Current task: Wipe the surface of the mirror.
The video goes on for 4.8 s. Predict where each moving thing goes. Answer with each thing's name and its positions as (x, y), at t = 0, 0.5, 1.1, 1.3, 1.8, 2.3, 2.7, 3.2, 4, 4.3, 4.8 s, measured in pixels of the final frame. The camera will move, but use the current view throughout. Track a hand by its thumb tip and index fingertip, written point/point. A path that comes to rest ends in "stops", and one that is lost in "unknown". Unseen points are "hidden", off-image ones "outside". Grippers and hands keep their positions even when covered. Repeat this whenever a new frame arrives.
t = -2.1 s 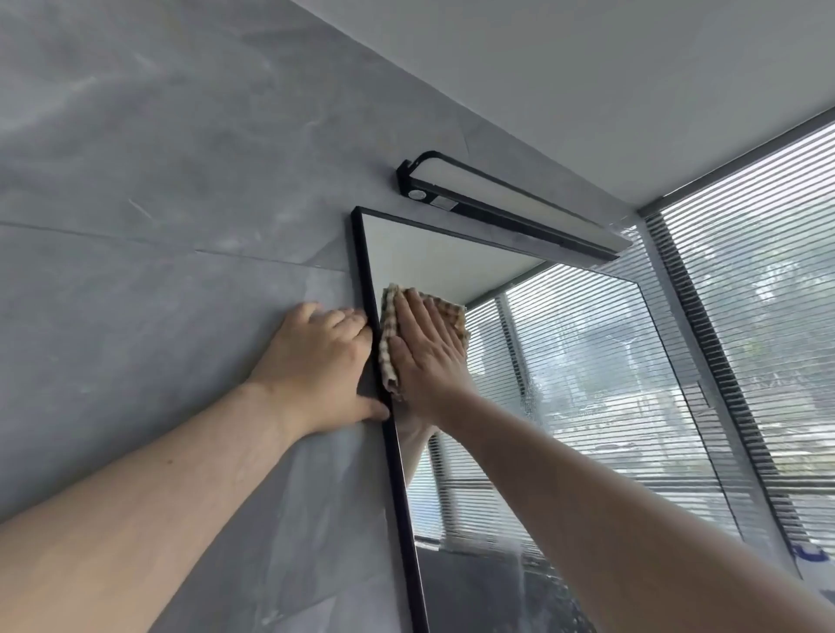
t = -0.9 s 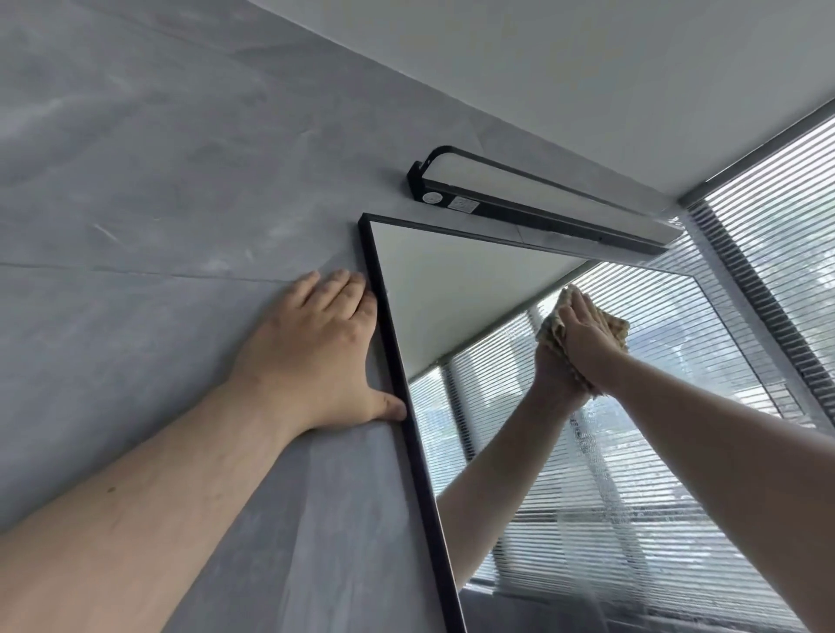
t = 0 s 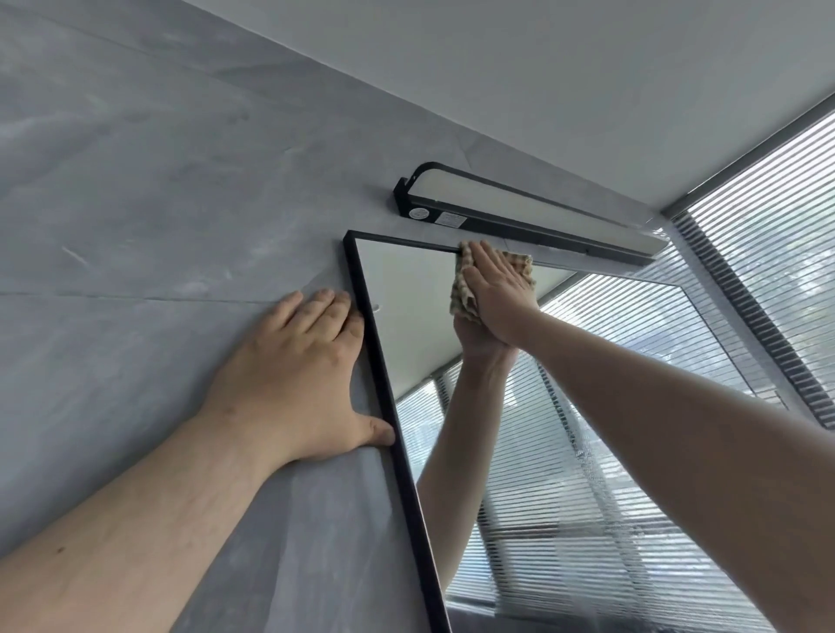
brown and cream checkered cloth: (493, 283) (499, 296) (462, 451) (428, 355) (415, 307) (468, 500) (426, 338) (469, 520) (472, 415) (539, 579) (557, 420)
left hand: (411, 427)/(364, 293) (408, 422)/(363, 292) (408, 423)/(362, 295) (407, 422)/(362, 293) (407, 423)/(362, 293) (405, 424)/(359, 296) (404, 426)/(357, 293) (405, 428)/(356, 298) (408, 436)/(360, 306) (401, 437)/(359, 334) (409, 469)/(371, 342)
right hand: (467, 265)/(471, 240) (471, 283)/(475, 253) (438, 463)/(421, 394) (397, 352)/(391, 298) (379, 302)/(377, 256) (438, 515)/(427, 435) (393, 334)/(396, 287) (436, 525)/(435, 449) (442, 412)/(439, 352) (510, 581)/(494, 500) (533, 405)/(533, 359)

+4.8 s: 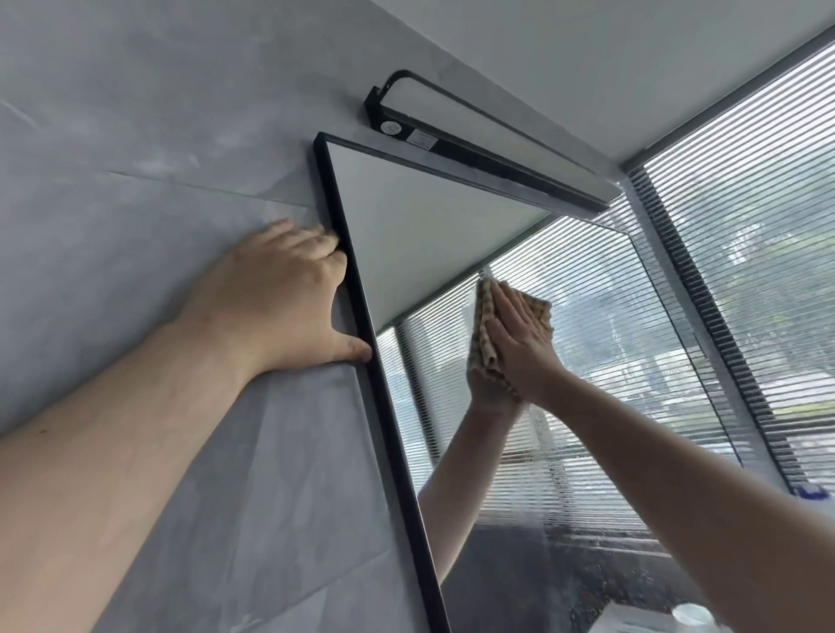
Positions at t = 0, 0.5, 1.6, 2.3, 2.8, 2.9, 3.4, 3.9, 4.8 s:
brown and cream checkered cloth: (510, 332) (511, 385) (459, 328) (425, 274) (420, 337) (432, 381) (397, 261) (403, 276) (382, 206)
left hand: (379, 354)/(343, 246) (381, 353)/(341, 245) (393, 380)/(347, 250) (391, 379)/(349, 249) (394, 379)/(351, 248) (393, 378)/(351, 246) (394, 378)/(353, 245) (371, 322)/(346, 242) (375, 320)/(338, 196)
right hand: (490, 316)/(493, 279) (491, 382)/(486, 334) (436, 325)/(428, 274) (397, 266)/(393, 217) (398, 351)/(382, 294) (407, 395)/(387, 336) (364, 257)/(356, 206) (375, 280)/(367, 223) (345, 194)/(344, 155)

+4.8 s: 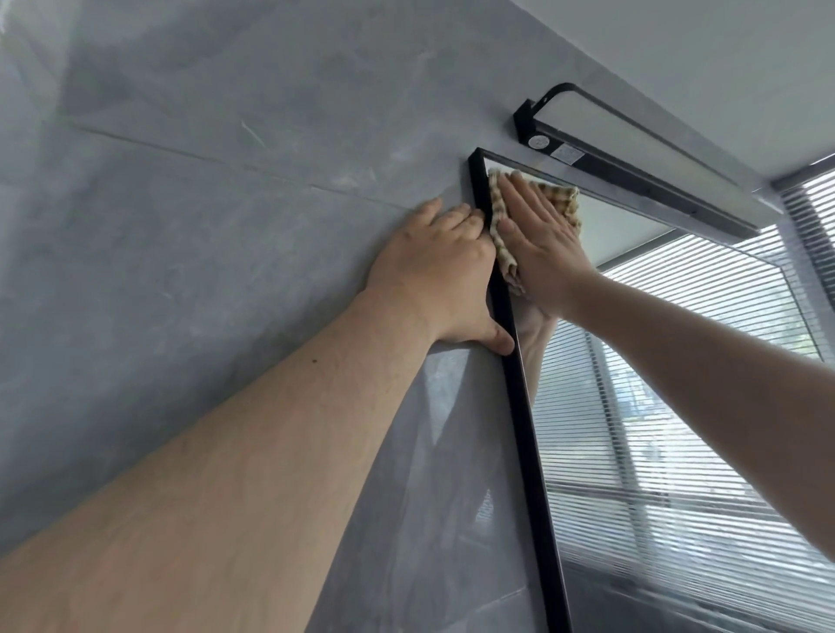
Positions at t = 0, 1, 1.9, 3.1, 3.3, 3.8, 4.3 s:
brown and cream checkered cloth: (532, 226) (543, 227) (582, 438) (612, 515) (582, 437) (541, 244) (565, 322)
left hand: (520, 346)/(491, 214) (523, 342)/(493, 215) (521, 347)/(484, 237) (516, 358)/(489, 264) (517, 357)/(491, 262) (531, 390)/(497, 256) (535, 397)/(501, 263)
right hand: (498, 213)/(498, 171) (512, 214)/(515, 175) (553, 445)/(553, 371) (580, 522)/(559, 444) (552, 444)/(538, 377) (513, 230)/(516, 187) (535, 313)/(532, 260)

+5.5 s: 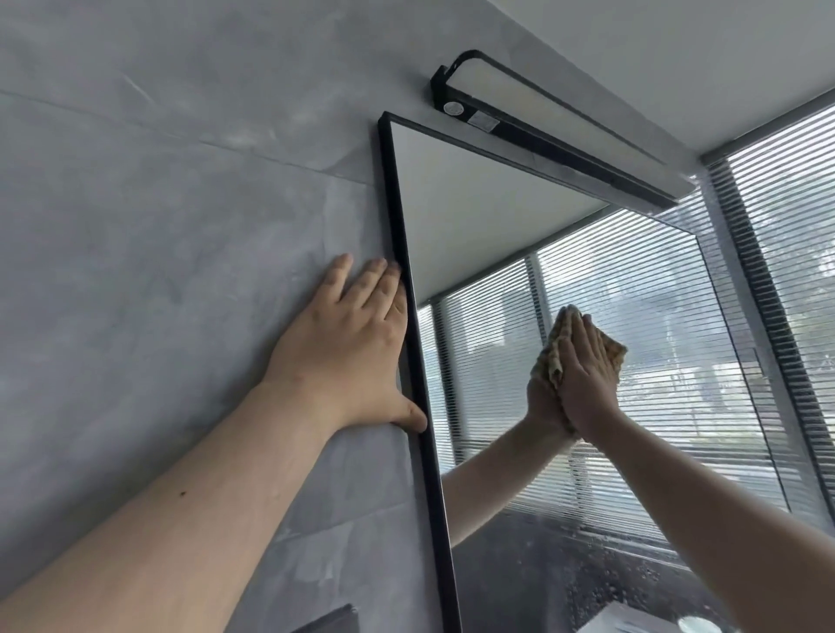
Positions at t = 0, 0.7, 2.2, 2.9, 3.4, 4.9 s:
brown and cream checkered cloth: (583, 362) (512, 520) (504, 544) (524, 607) (524, 487) (626, 557)
left hand: (438, 416)/(402, 268) (441, 420)/(402, 279) (435, 417)/(401, 284) (430, 427)/(406, 311) (456, 477)/(406, 315) (444, 481)/(402, 340)
right hand: (564, 340)/(572, 313) (485, 526)/(495, 456) (470, 549)/(477, 470) (492, 610)/(500, 528) (499, 487)/(511, 423) (612, 524)/(628, 495)

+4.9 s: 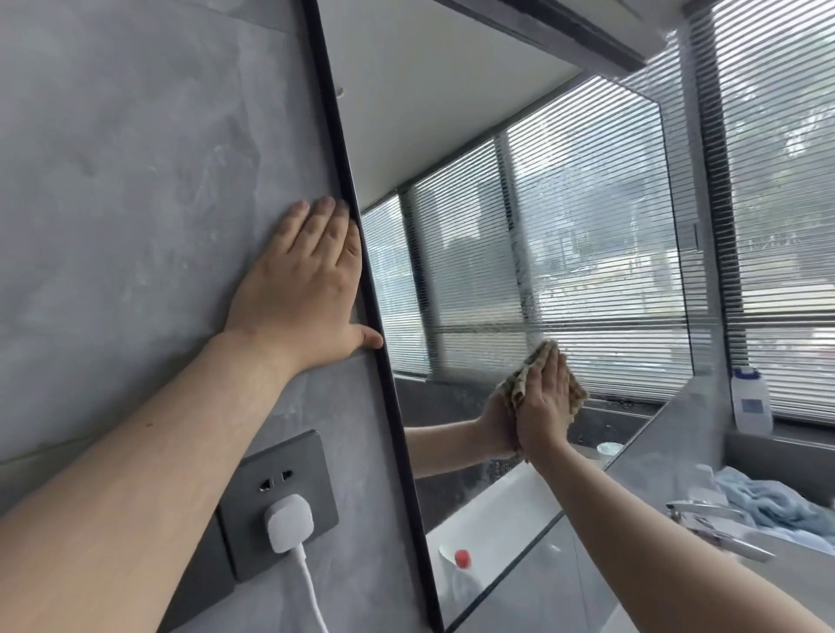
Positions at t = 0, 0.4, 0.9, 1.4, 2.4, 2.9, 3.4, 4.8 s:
brown and cream checkered cloth: (545, 392) (548, 400) (477, 405) (514, 438) (491, 412) (543, 479) (467, 565) (459, 428)
left hand: (388, 338)/(342, 214) (391, 338)/(342, 214) (391, 339)/(344, 217) (399, 389)/(351, 260) (400, 393)/(350, 265) (406, 389)/(356, 260) (405, 390)/(355, 263) (399, 391)/(349, 264)
right hand: (536, 368)/(554, 347) (541, 378)/(559, 362) (456, 417)/(472, 365) (492, 444)/(518, 399) (466, 424)/(495, 373) (523, 472)/(551, 445) (431, 601)/(458, 529) (419, 447)/(449, 385)

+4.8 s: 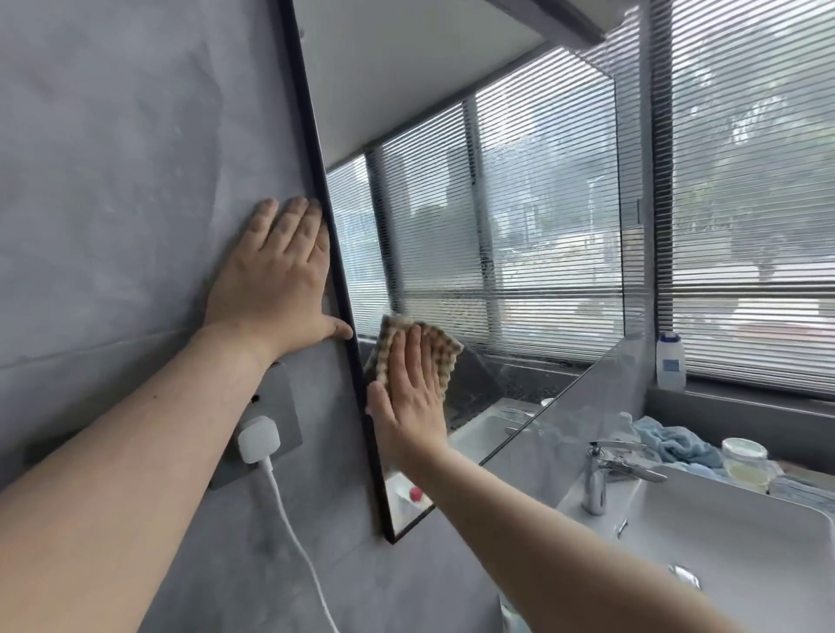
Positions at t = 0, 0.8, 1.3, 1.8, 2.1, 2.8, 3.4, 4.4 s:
brown and cream checkered cloth: (412, 365) (483, 406) (483, 323) (509, 394) (481, 268) (428, 427) (383, 209) (409, 358)
left hand: (358, 331)/(313, 211) (355, 333)/(308, 218) (349, 336)/(304, 225) (349, 337)/(302, 225) (350, 334)/(301, 227) (359, 329)/(309, 219) (354, 333)/(310, 218) (363, 321)/(323, 204)
right hand: (376, 381)/(405, 329) (463, 385)/(492, 377) (474, 312)/(493, 295) (507, 368)/(523, 368) (466, 251)/(487, 233) (409, 457)/(400, 409) (357, 220)/(356, 170) (388, 379)/(379, 323)

